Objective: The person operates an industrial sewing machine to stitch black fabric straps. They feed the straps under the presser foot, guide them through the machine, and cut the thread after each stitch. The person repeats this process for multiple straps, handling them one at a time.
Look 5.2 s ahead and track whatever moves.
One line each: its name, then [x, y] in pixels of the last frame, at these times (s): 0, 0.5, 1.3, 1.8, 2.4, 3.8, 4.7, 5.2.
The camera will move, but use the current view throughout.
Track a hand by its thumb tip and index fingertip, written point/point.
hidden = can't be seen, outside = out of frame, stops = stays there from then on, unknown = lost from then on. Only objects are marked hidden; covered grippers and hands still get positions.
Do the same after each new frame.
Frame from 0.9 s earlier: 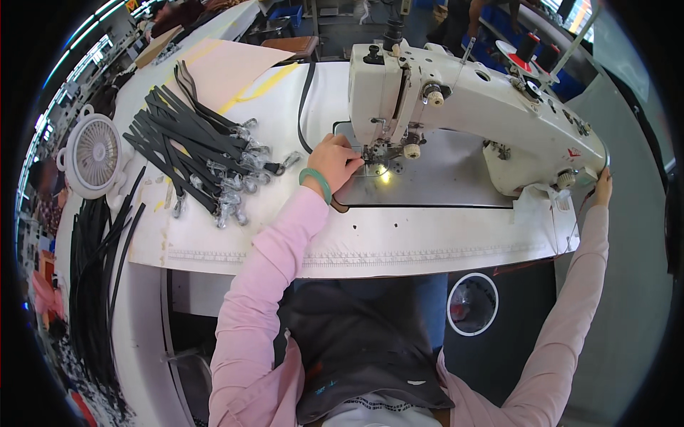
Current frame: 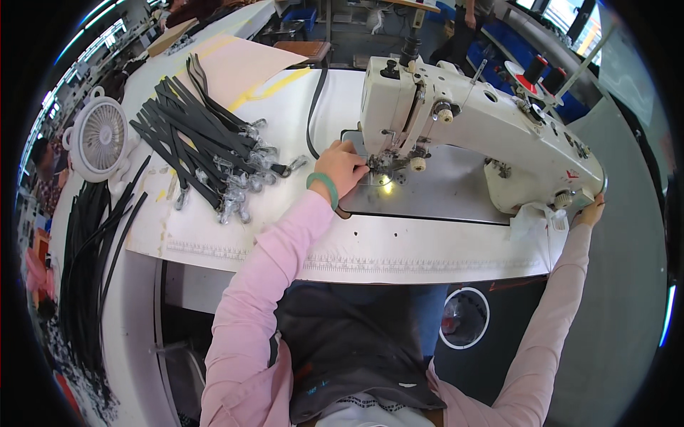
black fabric strap with metal clasp: [310, 128] [319, 201] [351, 254] [390, 289] [384, 274] [378, 221] [375, 217] [378, 213]
small thread snips: hidden hidden [432, 244] [390, 250] [387, 258] [386, 263] [382, 261] [389, 262]
left hand: [364, 169]/[361, 165] [378, 227]/[377, 224] [395, 282]/[383, 281] [383, 364]/[376, 358] [373, 317]/[366, 311] [367, 214]/[370, 197] [364, 216]/[369, 198] [369, 214]/[373, 190]
right hand: [600, 193]/[594, 189] [597, 203]/[590, 201] [426, 244]/[421, 233] [386, 240]/[381, 231] [385, 248]/[383, 243] [383, 257]/[381, 247] stops

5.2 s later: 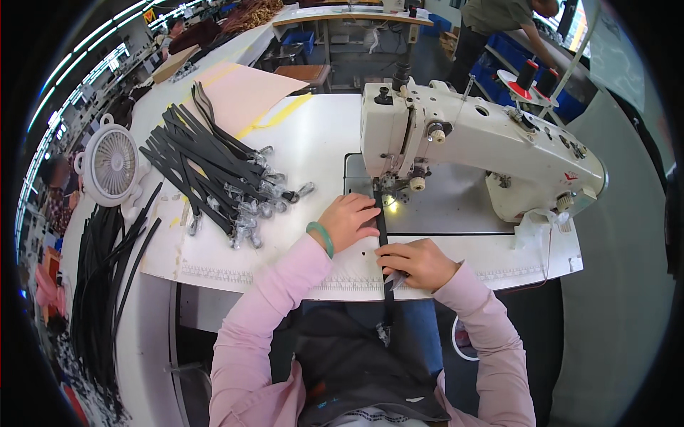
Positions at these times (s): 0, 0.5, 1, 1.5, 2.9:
black fabric strap with metal clasp: [383, 233] [383, 229] [382, 225] [380, 215] [377, 192]
small thread snips: [395, 279] [397, 279] [403, 286] [407, 267] hidden
left hand: [374, 234]/[377, 211] [375, 234]/[377, 212] [375, 234]/[376, 213] [374, 231]/[376, 215] [373, 213]/[378, 203]
right hand: [388, 271]/[387, 263] [389, 271]/[386, 262] [396, 279]/[393, 271] [408, 260]/[390, 249] [607, 184]/[604, 185]

